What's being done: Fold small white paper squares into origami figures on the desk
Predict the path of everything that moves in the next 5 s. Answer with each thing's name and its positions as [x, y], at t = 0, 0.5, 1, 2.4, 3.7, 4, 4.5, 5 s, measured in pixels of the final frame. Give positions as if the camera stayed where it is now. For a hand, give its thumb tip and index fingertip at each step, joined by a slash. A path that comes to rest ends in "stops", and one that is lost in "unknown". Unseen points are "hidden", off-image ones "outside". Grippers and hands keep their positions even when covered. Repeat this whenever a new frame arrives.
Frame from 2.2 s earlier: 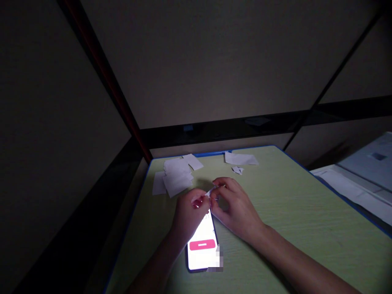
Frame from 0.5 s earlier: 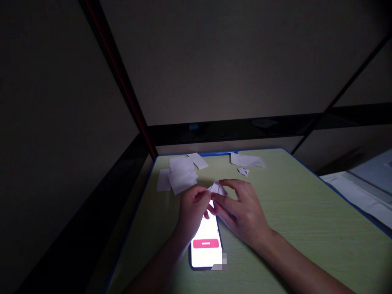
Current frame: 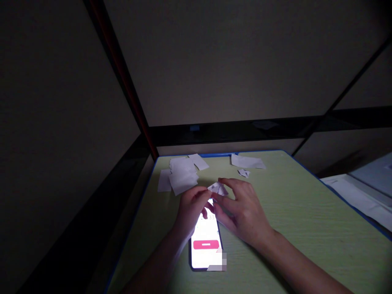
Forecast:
small folded white origami paper: [217, 189] [220, 194] [221, 198] [221, 201] [221, 200] [223, 196] stops
left hand: [211, 192]/[212, 196] [215, 193]/[215, 198] [215, 195]/[217, 200] [216, 199]/[217, 201] [215, 199]/[217, 202] [217, 200]/[219, 200] [215, 200]/[217, 205] [213, 199]/[215, 204]
right hand: [216, 205]/[210, 196] [224, 192]/[222, 178] [220, 195]/[219, 194] [218, 200]/[217, 195] [218, 200]/[217, 196] [219, 196]/[219, 194] [218, 199]/[217, 197] [218, 195]/[217, 198]

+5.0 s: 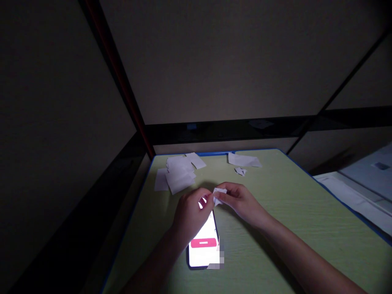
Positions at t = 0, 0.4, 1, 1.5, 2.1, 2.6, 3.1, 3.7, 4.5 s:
left hand: [211, 197]/[212, 202] [210, 196]/[211, 201] [207, 194]/[208, 197] [209, 198]/[208, 195] [208, 199]/[209, 198] stops

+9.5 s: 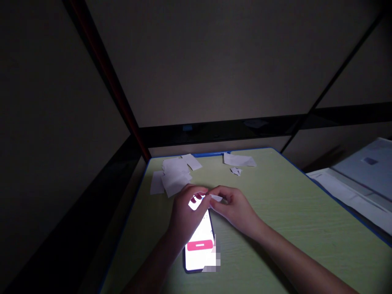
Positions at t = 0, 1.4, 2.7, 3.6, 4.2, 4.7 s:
left hand: [207, 197]/[208, 194] [207, 196]/[207, 201] [205, 193]/[205, 194] [212, 201]/[207, 209] [211, 202]/[210, 204] [206, 197]/[205, 204]
right hand: [208, 201]/[207, 201] [208, 202]/[208, 207] [209, 198]/[211, 201] [210, 200]/[211, 200] [210, 193]/[211, 198] [214, 187]/[209, 191]

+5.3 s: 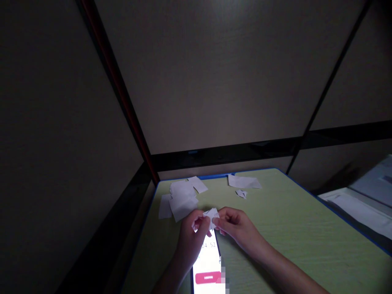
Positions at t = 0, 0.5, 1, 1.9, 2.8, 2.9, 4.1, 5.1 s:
left hand: [209, 217]/[210, 224] [206, 215]/[205, 228] [209, 215]/[211, 221] [203, 208]/[208, 221] [208, 214]/[210, 220] [208, 214]/[210, 220] [210, 214]/[214, 223] [215, 218]/[218, 222]
right hand: [214, 219]/[217, 225] [213, 223]/[215, 225] [215, 220]/[220, 225] [220, 217]/[215, 217] [218, 225]/[211, 217] [217, 226]/[211, 218] [219, 219]/[215, 220] [220, 214]/[219, 218]

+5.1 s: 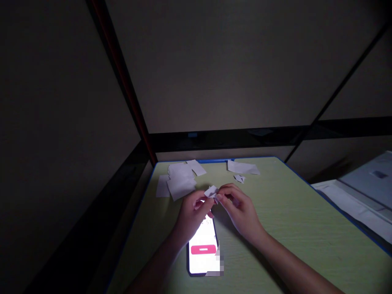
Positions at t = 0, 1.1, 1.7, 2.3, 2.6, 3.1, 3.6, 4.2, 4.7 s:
small folded white origami paper: [211, 193] [210, 191] [213, 195] [215, 201] [215, 201] [216, 201] [218, 205] [214, 193] [211, 191]
left hand: [213, 199]/[215, 202] [210, 195]/[212, 199] [210, 199]/[210, 193] [205, 204]/[212, 204] [204, 204]/[212, 201] [205, 205]/[214, 203] [205, 207]/[216, 205] [208, 196]/[207, 196] [207, 195]/[208, 196]
right hand: [218, 196]/[217, 199] [214, 198]/[215, 193] [219, 201]/[220, 196] [222, 204]/[224, 204] [222, 207]/[223, 207] [222, 205]/[224, 202] [222, 206]/[225, 202] [219, 194]/[223, 198] [217, 197]/[220, 195]

